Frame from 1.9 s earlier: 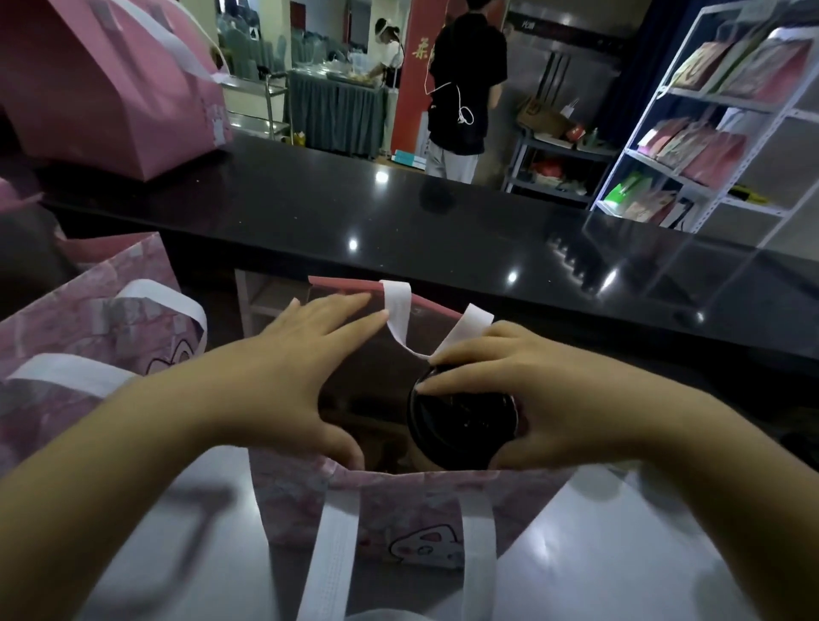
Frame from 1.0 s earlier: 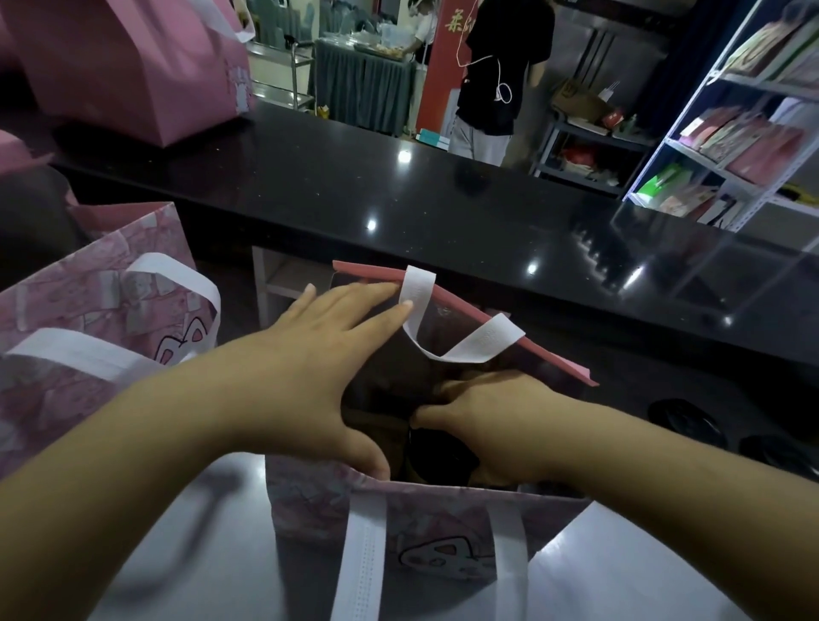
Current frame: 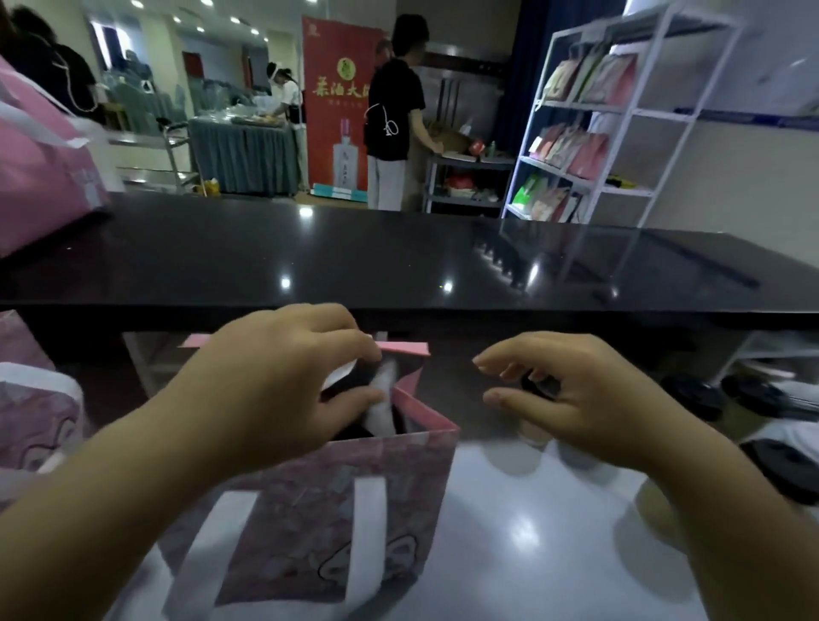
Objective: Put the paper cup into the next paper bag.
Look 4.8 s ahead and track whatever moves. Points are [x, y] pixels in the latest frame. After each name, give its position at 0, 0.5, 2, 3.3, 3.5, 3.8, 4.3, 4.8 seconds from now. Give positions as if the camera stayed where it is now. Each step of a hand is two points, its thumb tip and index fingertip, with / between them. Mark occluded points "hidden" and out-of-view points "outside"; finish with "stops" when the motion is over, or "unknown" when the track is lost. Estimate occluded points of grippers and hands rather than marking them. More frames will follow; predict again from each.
brown paper cup with black lid: [537, 407] [558, 402] [245, 354] [219, 458] [223, 465] [222, 464] [241, 490] hidden
left hand: [390, 401]/[381, 374] [544, 395]/[527, 361] [196, 410]/[202, 393] [182, 510]/[192, 406] [176, 513]/[189, 407] [173, 508]/[195, 391] [173, 513]/[203, 357] [183, 418]/[189, 370]
right hand: [488, 398]/[468, 364] [552, 404]/[550, 358] [272, 328]/[277, 275] [241, 497]/[190, 429] [248, 496]/[194, 432] [250, 494]/[195, 436] [263, 511]/[203, 468] [273, 416]/[238, 393]

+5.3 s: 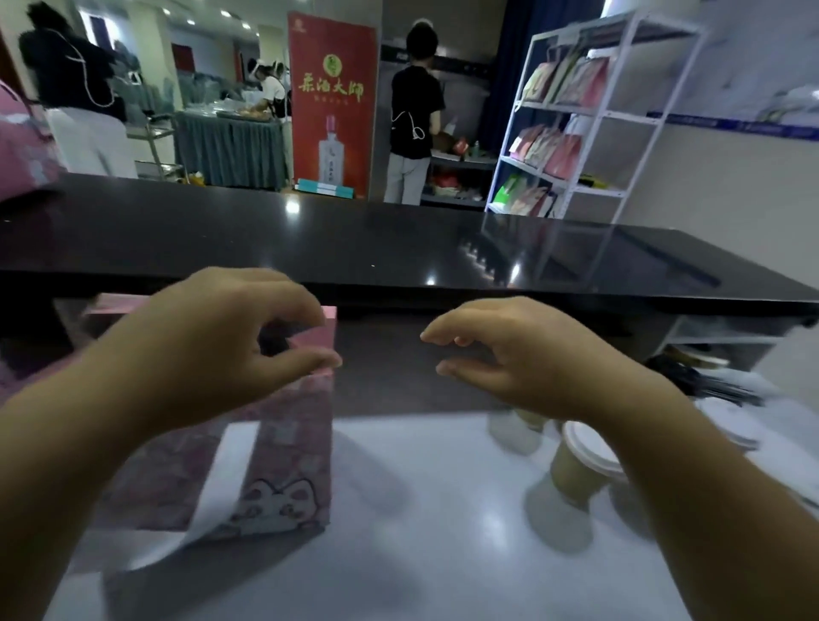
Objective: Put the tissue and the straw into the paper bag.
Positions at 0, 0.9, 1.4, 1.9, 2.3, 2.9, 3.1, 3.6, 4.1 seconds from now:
white tissue: hidden [780, 454] [780, 454] [783, 455] [790, 459] [800, 462] [794, 468] [784, 462] [815, 444]
left hand: [347, 362]/[330, 332] outside outside [786, 465]/[768, 450] [788, 463]/[755, 433] [770, 448]/[775, 446] [759, 457]/[790, 453] [770, 453]/[769, 447] [789, 434]/[801, 426]
right hand: [438, 366]/[418, 333] outside outside [798, 463]/[799, 450] [809, 455]/outside [814, 442]/outside [789, 434]/[791, 438] [789, 440]/[801, 440] outside

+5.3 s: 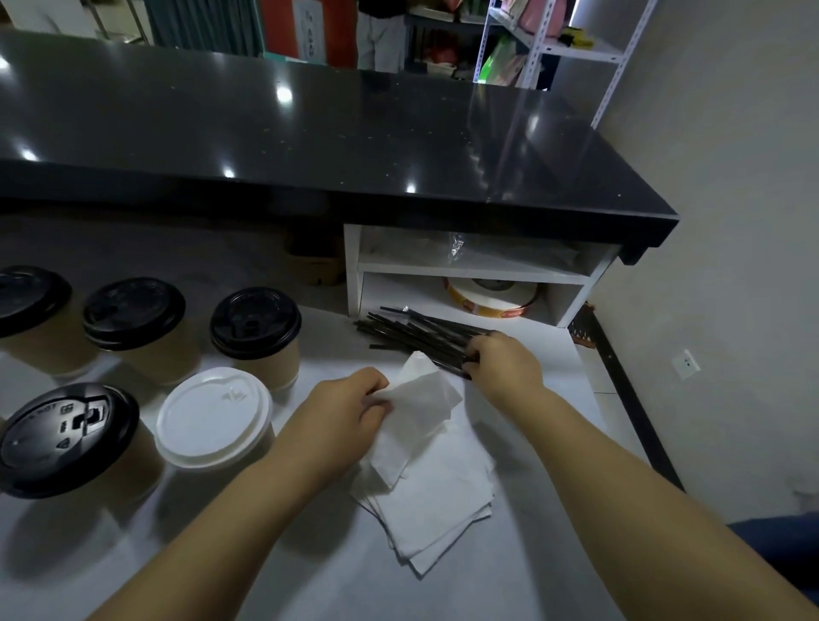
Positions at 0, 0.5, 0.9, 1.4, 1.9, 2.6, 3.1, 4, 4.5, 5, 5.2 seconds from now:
white tissue: [412, 416] [417, 417] [419, 425] [414, 412] [196, 384] outside hidden outside outside outside outside
wrapped black straws: [435, 335] [441, 340] [443, 368] [454, 334] [336, 297] outside outside hidden hidden hidden hidden
left hand: [388, 396]/[387, 398] [392, 399]/[392, 404] [393, 404]/[396, 408] [386, 395]/[390, 398] [115, 370]/[151, 357] unknown
right hand: [467, 361]/[467, 358] [479, 358]/[482, 359] [480, 376]/[490, 374] [498, 342]/[495, 339] [407, 334]/[393, 347] outside outside outside outside outside outside

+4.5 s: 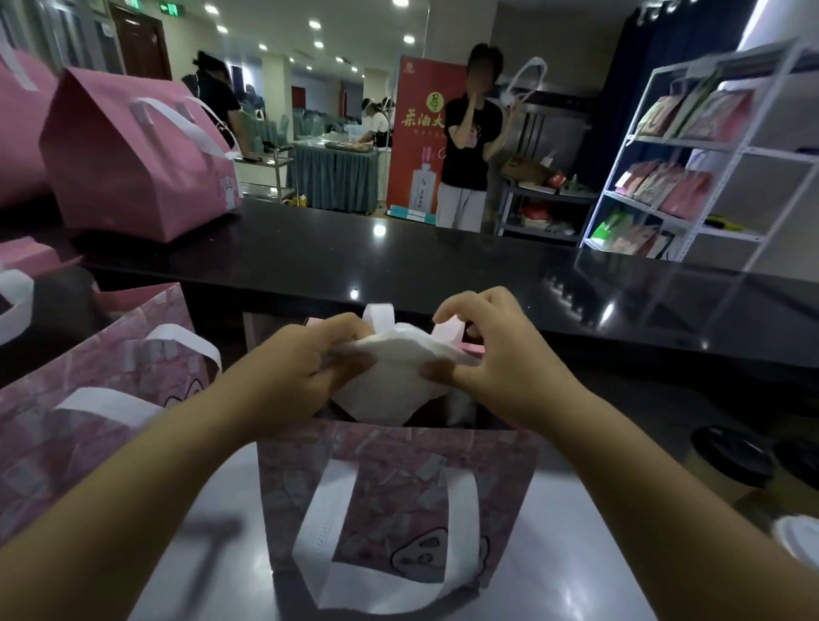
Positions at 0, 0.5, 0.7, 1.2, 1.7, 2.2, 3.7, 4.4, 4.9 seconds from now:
white tissue: [397, 371] [416, 391] [414, 408] hidden hidden hidden hidden hidden hidden
left hand: [370, 357]/[378, 354] [347, 406]/[356, 353] [351, 394]/[356, 345] [340, 439]/[328, 357] [339, 420]/[358, 392] [339, 424]/[358, 399] [339, 422]/[351, 409] [379, 411]/[369, 389] [383, 402]/[389, 389]
right hand: [420, 366]/[429, 325] [427, 355]/[420, 353] [411, 376]/[415, 355] [489, 446]/[500, 394] [474, 433]/[458, 408] [475, 435]/[461, 404] [470, 427]/[453, 408] [423, 411]/[441, 395] [430, 409]/[444, 406]

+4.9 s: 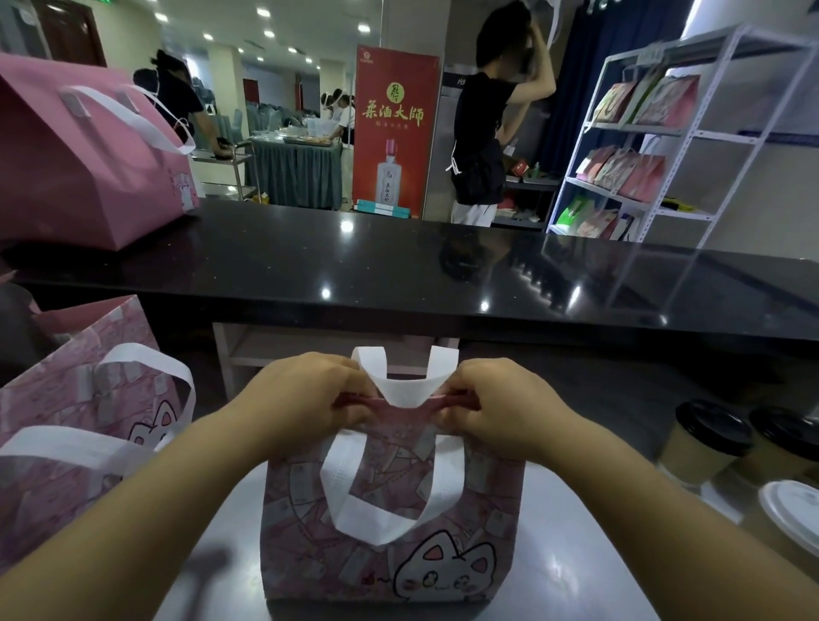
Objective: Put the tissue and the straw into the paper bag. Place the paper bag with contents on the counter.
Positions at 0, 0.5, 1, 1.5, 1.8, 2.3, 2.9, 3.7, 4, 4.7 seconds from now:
pink cat-print bag with white handles: [393, 497] [387, 493] [397, 464] [367, 310] [320, 220] [273, 225] [244, 213] [226, 183] stops
pink cat-print bag with white handles: [79, 410] [79, 410] [79, 410] [79, 410] [79, 410] [79, 410] [79, 410] [79, 410] [79, 410] [32, 469]
left hand: [377, 410]/[382, 395] [335, 415]/[341, 411] [276, 391]/[329, 360] [149, 136]/[148, 86] [59, 59]/[63, 34] [183, 204]/[188, 159] [124, 183]/[140, 175] [31, 134]/[30, 126] outside outside
right hand: [427, 412]/[441, 407] [489, 415]/[504, 422] [555, 368]/[533, 363] [515, 118]/[507, 103] outside [206, 58]/[210, 62] [241, 199]/[236, 177] [144, 132]/[151, 121] [29, 218]/[26, 206] [127, 366]/[102, 362]

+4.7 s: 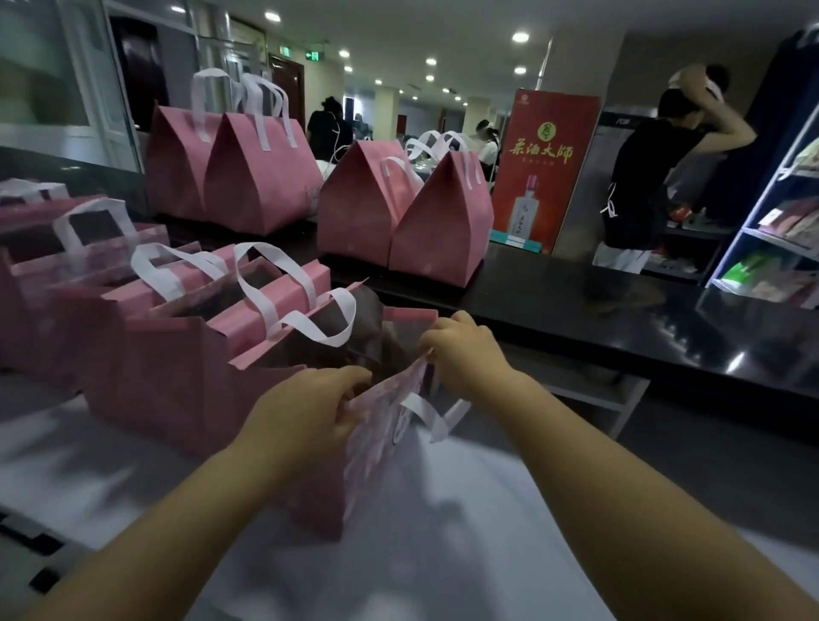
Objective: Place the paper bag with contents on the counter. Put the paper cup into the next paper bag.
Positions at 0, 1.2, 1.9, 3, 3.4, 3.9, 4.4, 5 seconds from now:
pink cat-print bag with white handles: [343, 403] [672, 530] outside outside outside outside stops
brown paper cup with white lid: outside outside outside outside outside outside outside [795, 546]
left hand: [367, 402]/[375, 367] [602, 452]/[617, 434] outside outside outside outside/[810, 466] outside outside
right hand: [435, 351]/[417, 344] outside outside outside outside outside outside/[800, 498] [809, 575]/[733, 516]

